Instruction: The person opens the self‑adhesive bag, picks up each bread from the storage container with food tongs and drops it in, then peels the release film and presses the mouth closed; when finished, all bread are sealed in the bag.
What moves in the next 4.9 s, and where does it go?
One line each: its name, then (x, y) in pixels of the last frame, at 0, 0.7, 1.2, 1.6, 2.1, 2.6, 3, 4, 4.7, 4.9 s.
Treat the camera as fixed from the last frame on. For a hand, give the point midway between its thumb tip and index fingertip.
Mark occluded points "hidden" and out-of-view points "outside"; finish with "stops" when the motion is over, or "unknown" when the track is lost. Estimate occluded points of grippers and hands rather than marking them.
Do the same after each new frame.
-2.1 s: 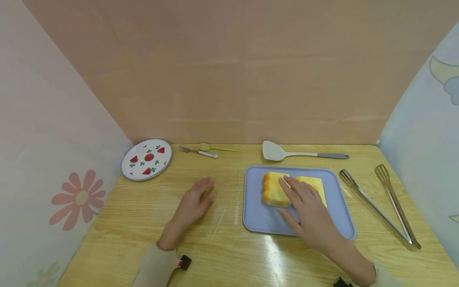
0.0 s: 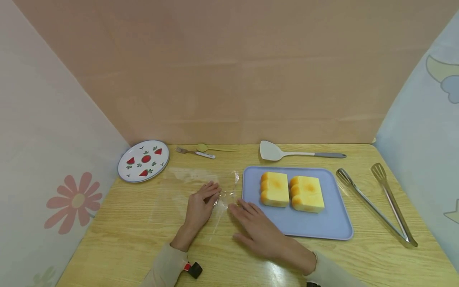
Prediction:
left hand: (223, 194) (218, 189) (218, 190) (217, 189) (211, 186) stops
right hand: (234, 223) (236, 222) (235, 214) (232, 211) (233, 212) (234, 210) (236, 208) (254, 201) (294, 192) (312, 189)

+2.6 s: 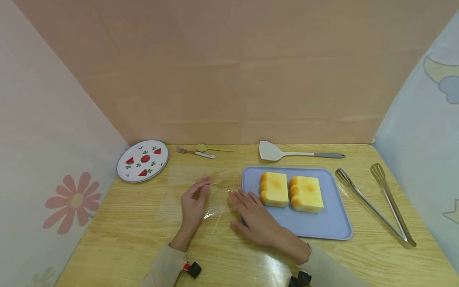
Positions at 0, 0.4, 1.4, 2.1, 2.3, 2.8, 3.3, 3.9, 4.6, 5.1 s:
right hand: (233, 210) (236, 208) (253, 201) (294, 192) (311, 189) (354, 184) (387, 186) (392, 196) (391, 203) (396, 199)

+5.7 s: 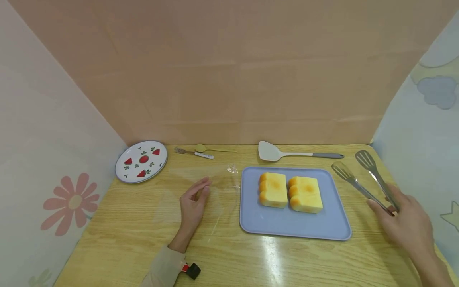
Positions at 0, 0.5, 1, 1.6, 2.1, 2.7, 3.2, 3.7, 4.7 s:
metal food tongs: (380, 196) (372, 192) (353, 189) (336, 191) (328, 191) (321, 189) (318, 188) (317, 187) (297, 178)
thick yellow bread slice: (273, 190) (273, 190) (273, 190) (273, 190) (273, 190) (273, 190) (273, 189) (273, 189) (250, 177)
right hand: (385, 195) (378, 191) (363, 192) (340, 196) (332, 194) (327, 192) (324, 192) (324, 189) (302, 182)

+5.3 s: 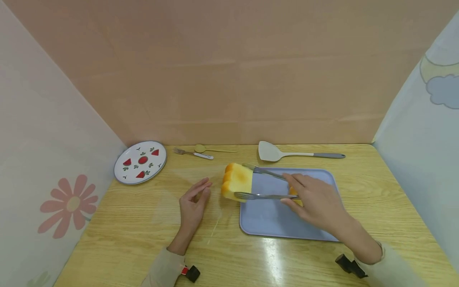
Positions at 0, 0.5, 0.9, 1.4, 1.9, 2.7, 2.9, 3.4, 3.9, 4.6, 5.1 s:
metal food tongs: (283, 187) (280, 195) (277, 193) (273, 195) (269, 194) (264, 195) (264, 195) (269, 197) (271, 198) (266, 199) (263, 199)
thick yellow bread slice: (237, 183) (237, 190) (233, 190) (232, 191) (228, 193) (224, 195) (222, 196) (221, 197) (221, 197) (217, 196) (214, 198)
right hand: (286, 190) (283, 198) (279, 197) (276, 198) (270, 197) (266, 198) (264, 199) (268, 200) (269, 202) (265, 202) (262, 204)

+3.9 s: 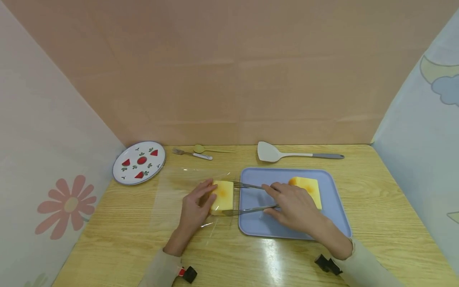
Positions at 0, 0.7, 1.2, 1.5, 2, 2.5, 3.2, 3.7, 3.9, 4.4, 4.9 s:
metal food tongs: (270, 199) (265, 199) (262, 200) (262, 203) (261, 200) (258, 201) (255, 203) (254, 200) stops
thick yellow bread slice: (220, 198) (216, 197) (213, 198) (213, 200) (212, 197) (209, 199) (208, 199) stops
right hand: (268, 202) (264, 203) (261, 204) (260, 207) (259, 204) (255, 205) (253, 207) (252, 204) (250, 204) stops

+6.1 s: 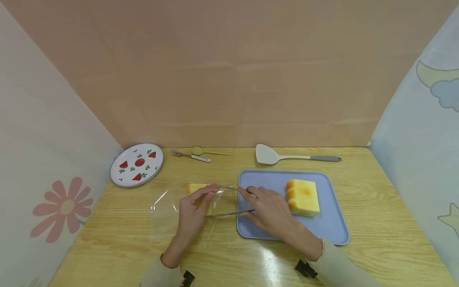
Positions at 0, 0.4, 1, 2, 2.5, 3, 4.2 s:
thick yellow bread slice: (200, 199) (201, 201) (201, 202) (200, 204) (199, 206) (196, 206) (193, 207)
left hand: (219, 193) (216, 191) (215, 194) (209, 186) (210, 185) (213, 187) (208, 183)

